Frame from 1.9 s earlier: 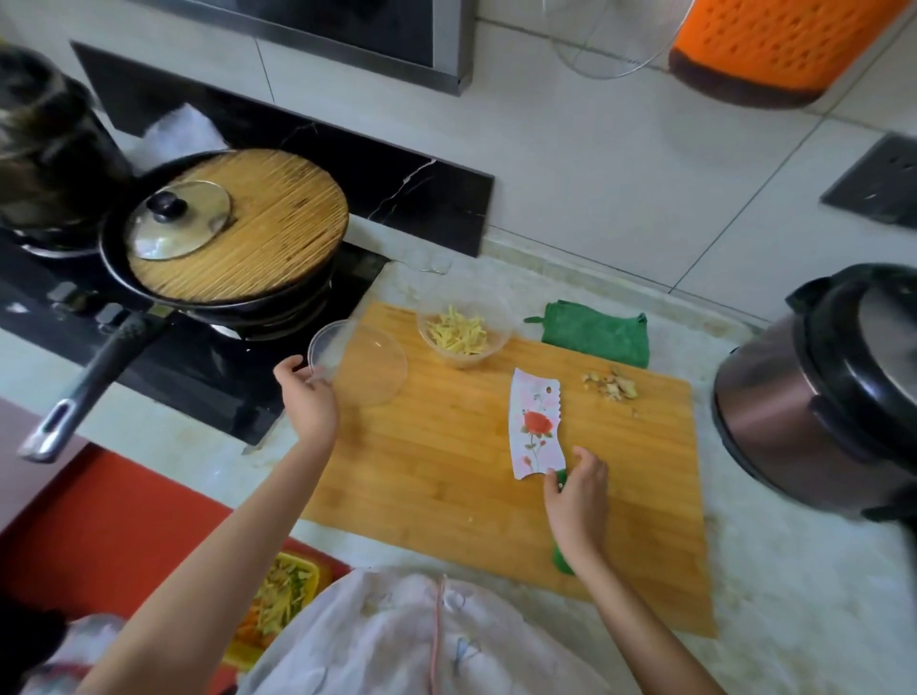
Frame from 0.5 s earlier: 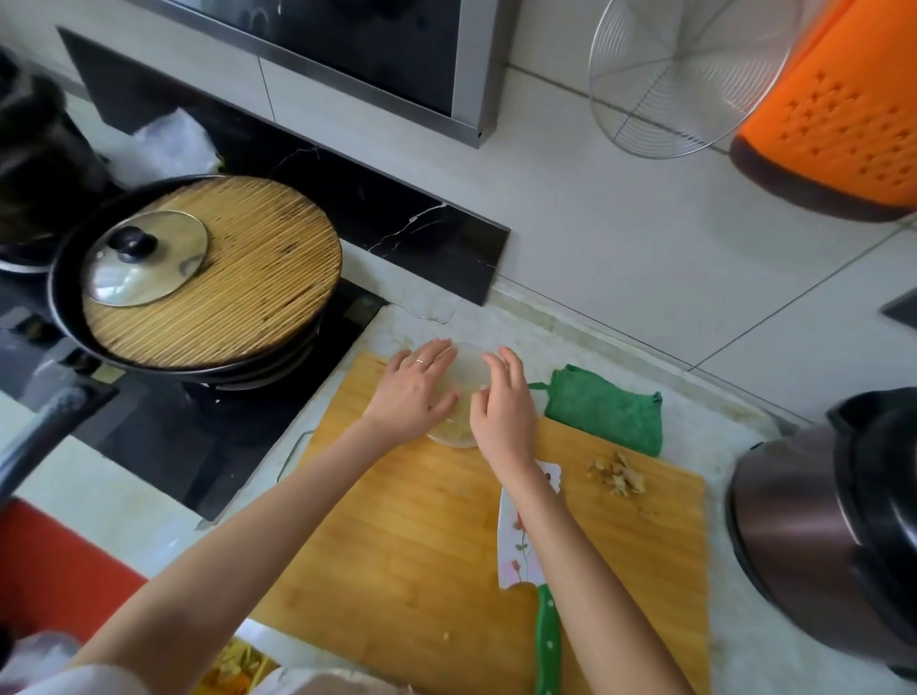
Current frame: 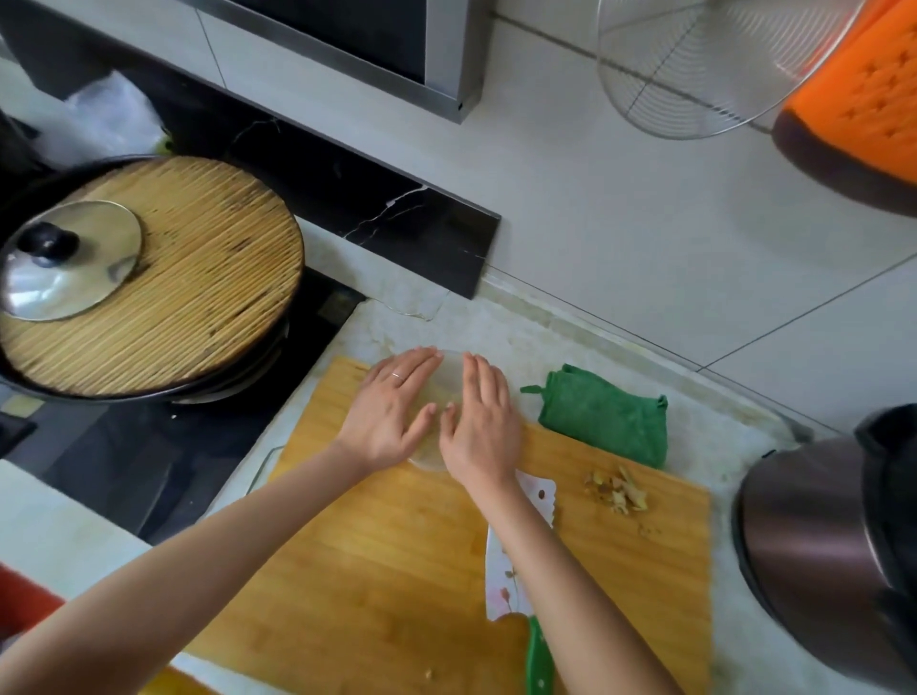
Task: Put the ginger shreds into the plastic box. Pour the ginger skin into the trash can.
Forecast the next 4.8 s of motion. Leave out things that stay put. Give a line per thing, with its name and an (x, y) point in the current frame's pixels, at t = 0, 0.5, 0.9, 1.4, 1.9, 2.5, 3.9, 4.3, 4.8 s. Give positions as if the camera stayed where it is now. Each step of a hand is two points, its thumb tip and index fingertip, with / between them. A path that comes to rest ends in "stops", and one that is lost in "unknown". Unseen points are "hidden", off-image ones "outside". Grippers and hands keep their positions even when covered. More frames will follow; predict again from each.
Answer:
clear round plastic lid: (443, 404) (442, 397) (434, 394) (469, 345) (476, 339) stops
clear plastic box of ginger shreds: (438, 418) (438, 418) (438, 418) (465, 358) (472, 350) stops
floral cleaver with green handle: (513, 576) (513, 576) (513, 576) (513, 576) (513, 576) (513, 576) (611, 536) (459, 552) (501, 487)
pile of ginger skin: (618, 490) (618, 490) (618, 490) (618, 490) (618, 490) (618, 490) (569, 498) (409, 528) (386, 540)
left hand: (438, 397)/(439, 356) (435, 401)/(427, 363) (431, 400)/(416, 359) (429, 359)/(410, 316) (443, 344)/(412, 310) (478, 602)/(455, 519) (385, 580)/(379, 549) (336, 563)/(316, 526) (315, 554)/(295, 523)
right hand: (452, 401)/(469, 360) (452, 410)/(484, 367) (453, 412)/(462, 361) (506, 354)/(530, 344) (510, 356)/(551, 343) (510, 652)/(586, 605) (646, 593)/(657, 552) (504, 601)/(504, 547) (532, 531)/(539, 489)

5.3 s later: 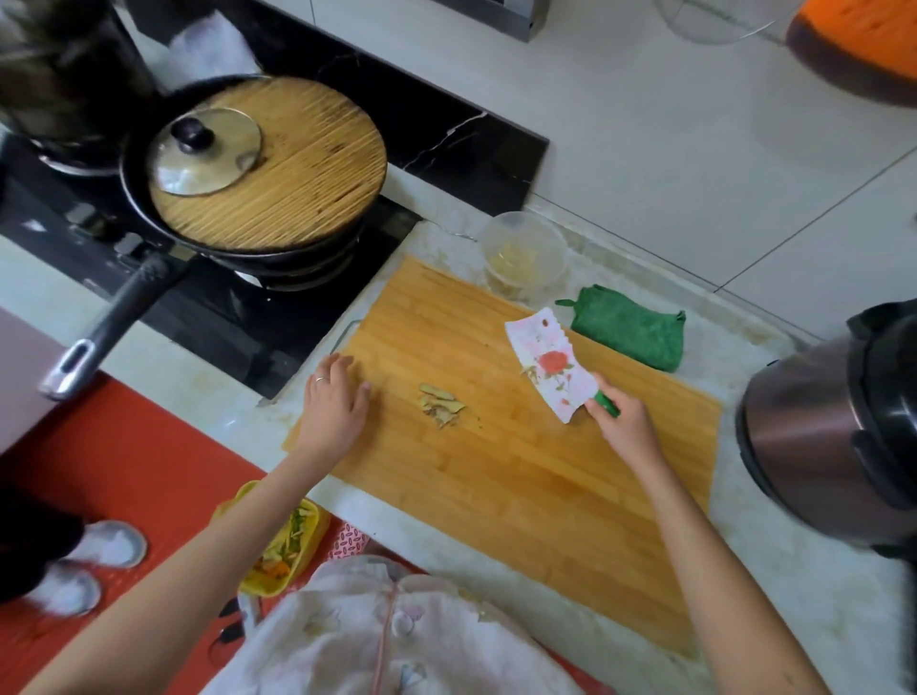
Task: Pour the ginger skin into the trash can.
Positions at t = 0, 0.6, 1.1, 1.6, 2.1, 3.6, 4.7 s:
floral cleaver with green handle: (560, 375) (457, 436) (580, 456) (467, 459) (464, 438) hidden (464, 442)
pile of ginger skin: (441, 404) (413, 426) stops
yellow trash can: (279, 542) (279, 542) (279, 542) (279, 542) (279, 542) (258, 537) (215, 611)
left hand: (366, 381)/(350, 362) (379, 384)/(370, 369) (398, 391)/(393, 374) (397, 399)/(394, 384) (329, 441)/(348, 429) (240, 588)/(242, 578) outside
right hand: (586, 400)/(594, 372) (494, 456)/(490, 424) (598, 491)/(612, 466) (482, 496)/(499, 467) (471, 466)/(483, 435) (302, 548)/(307, 539) (309, 577)/(317, 550)

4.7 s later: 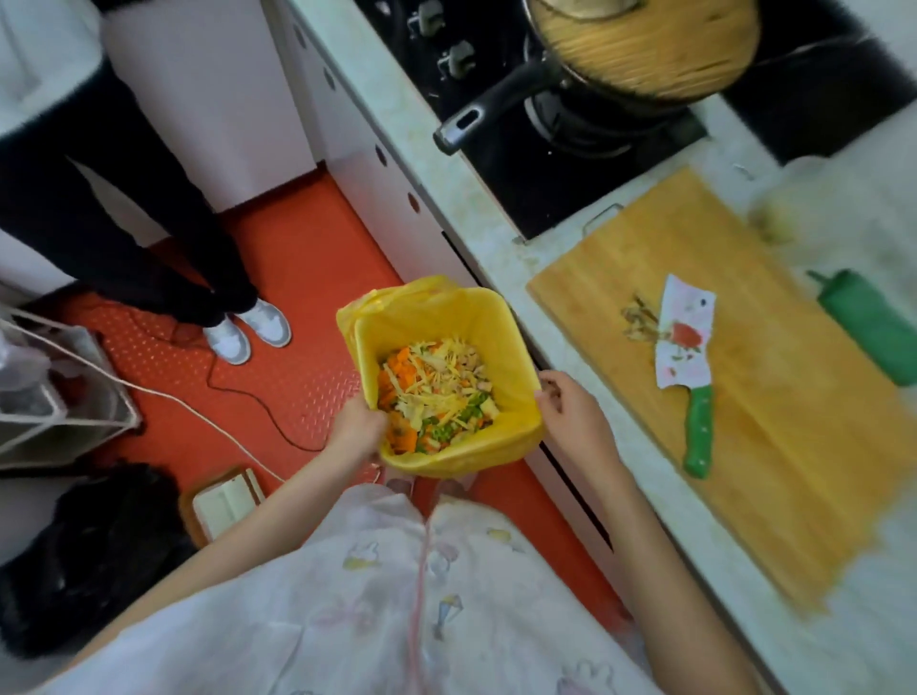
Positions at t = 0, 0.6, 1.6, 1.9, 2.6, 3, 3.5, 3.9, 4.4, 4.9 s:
floral cleaver with green handle: (686, 353) (686, 353) (662, 380) (687, 365) (595, 389) (599, 383) (667, 403) (533, 411) (593, 381) (658, 400)
pile of ginger skin: (640, 320) (640, 320) (640, 320) (640, 320) (545, 363) hidden hidden hidden hidden hidden
yellow trash can: (443, 380) (483, 421) (490, 429) (489, 427) (490, 425) (487, 423) (487, 424) (482, 428) (491, 430) (490, 431)
bamboo cutting board: (738, 380) (735, 379) (708, 399) stops
left hand: (382, 428)/(390, 414) (433, 488)/(438, 458) (459, 507)/(453, 466) (457, 502)/(450, 460) (464, 500)/(463, 463) (462, 497)/(454, 455) (462, 498)/(458, 455) (466, 497)/(461, 452) (462, 497)/(460, 459) (457, 502)/(456, 462)
right hand: (543, 386)/(545, 373) (729, 392)/(753, 373) (676, 419)/(691, 436) (714, 407)/(726, 403) (628, 431)/(638, 428) (640, 438)/(648, 416) (695, 449)/(705, 447) (579, 454)/(588, 439) (634, 430)/(642, 414) (678, 440)/(686, 444)

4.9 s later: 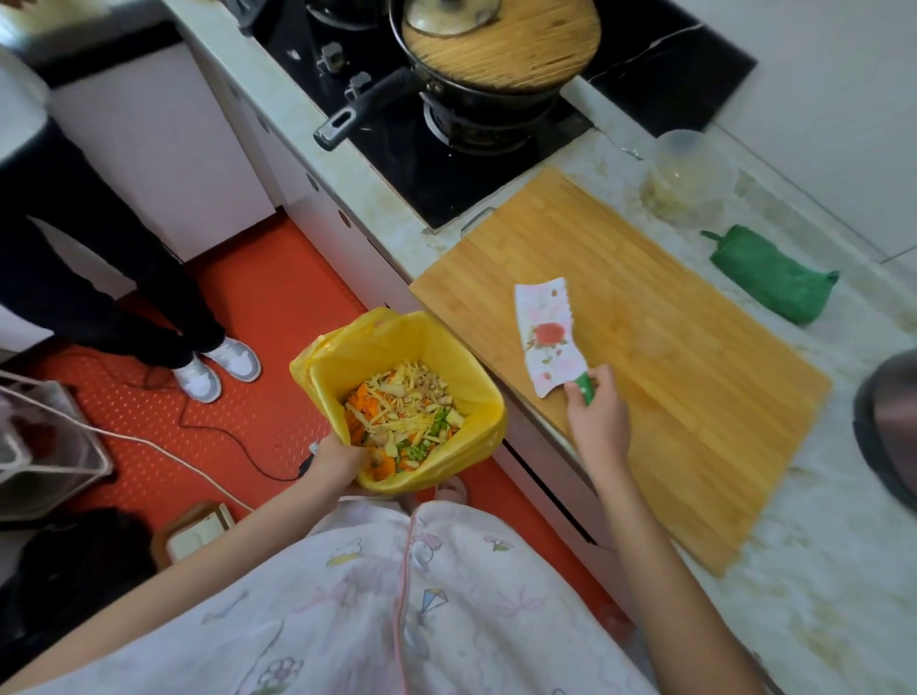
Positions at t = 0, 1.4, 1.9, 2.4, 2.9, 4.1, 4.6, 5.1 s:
floral cleaver with green handle: (553, 350) (436, 362) (542, 313) (535, 304) (534, 317) (385, 379) stops
yellow trash can: (404, 401) (394, 398) (393, 403) (363, 399) (369, 391) (357, 401) (364, 413) (364, 413)
left hand: (368, 466)/(371, 433) (353, 453)/(354, 421) (333, 455)/(346, 432) (307, 429)/(316, 419) (331, 420)/(334, 413) (343, 424)/(339, 416) (378, 404)/(370, 383) (355, 420)/(359, 408)
right hand: (572, 381)/(581, 385) (481, 397)/(479, 384) (562, 346)/(585, 343) (407, 378)/(408, 357) (546, 361)/(569, 345) (396, 400)/(397, 388) (395, 397)/(394, 383) (407, 394)/(402, 381)

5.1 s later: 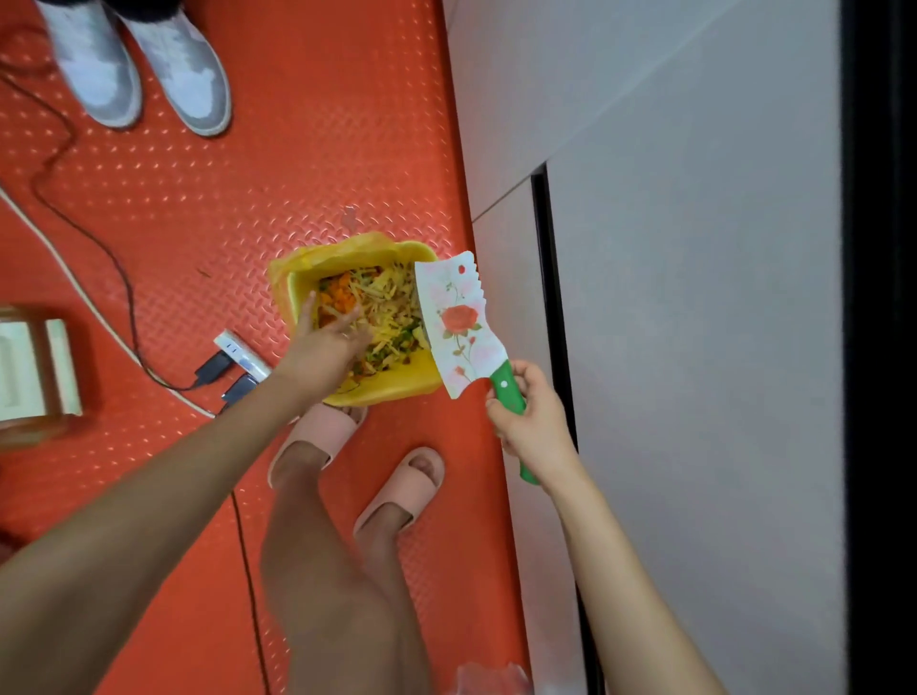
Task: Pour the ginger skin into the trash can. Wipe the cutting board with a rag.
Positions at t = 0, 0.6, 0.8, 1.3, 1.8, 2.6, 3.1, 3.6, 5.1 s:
floral cleaver with green handle: (464, 337) (425, 352) (421, 368) (439, 381) (732, 534) outside outside outside outside
left hand: (351, 353)/(368, 332) (396, 348)/(415, 312) (403, 373)/(421, 334) (344, 328)/(356, 283) (458, 518)/(506, 463) outside outside outside outside
right hand: (487, 402)/(492, 374) (466, 422)/(441, 395) (458, 423)/(437, 407) (470, 456)/(471, 412) outside outside outside outside outside

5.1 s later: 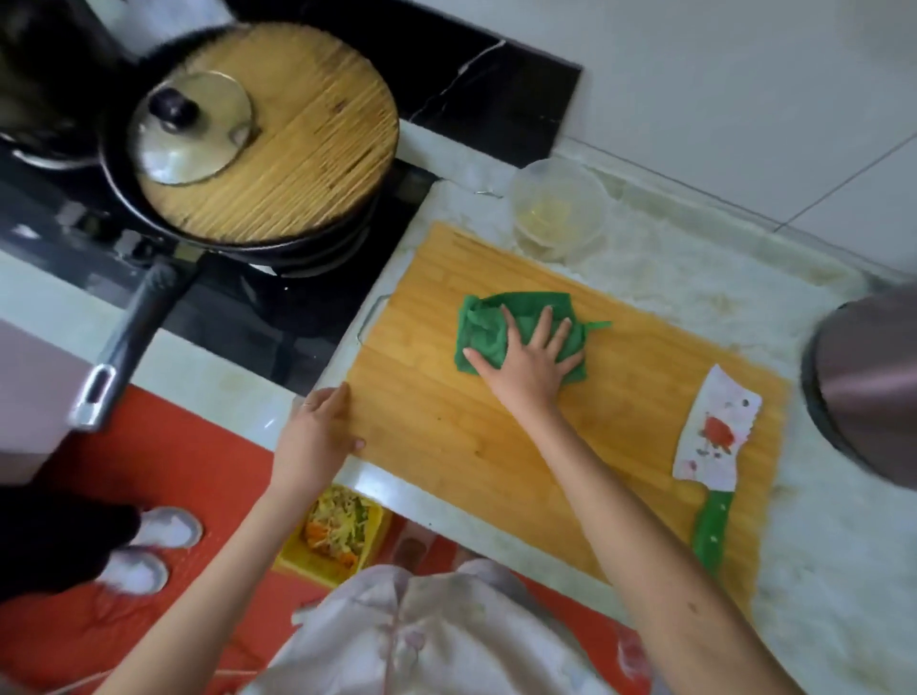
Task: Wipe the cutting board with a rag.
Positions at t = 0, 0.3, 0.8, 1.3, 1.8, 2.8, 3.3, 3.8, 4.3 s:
green rag: (520, 335) (441, 248) (418, 364) (391, 356) (499, 278) (482, 307) (443, 423) (579, 312) (526, 454)
left hand: (364, 443)/(343, 386) (361, 435)/(338, 384) (358, 432)/(334, 390) (353, 428)/(331, 386) (356, 423)/(327, 391) (328, 408)/(327, 384) (338, 418)/(323, 380) (372, 421)/(321, 377) (373, 426)/(356, 374)
right hand: (465, 342)/(506, 305) (399, 250)/(423, 223) (398, 399)/(390, 358) (363, 388)/(369, 344) (470, 294)/(485, 264) (437, 310)/(459, 283) (433, 464)/(406, 425) (547, 315)/(564, 292) (504, 488)/(497, 443)

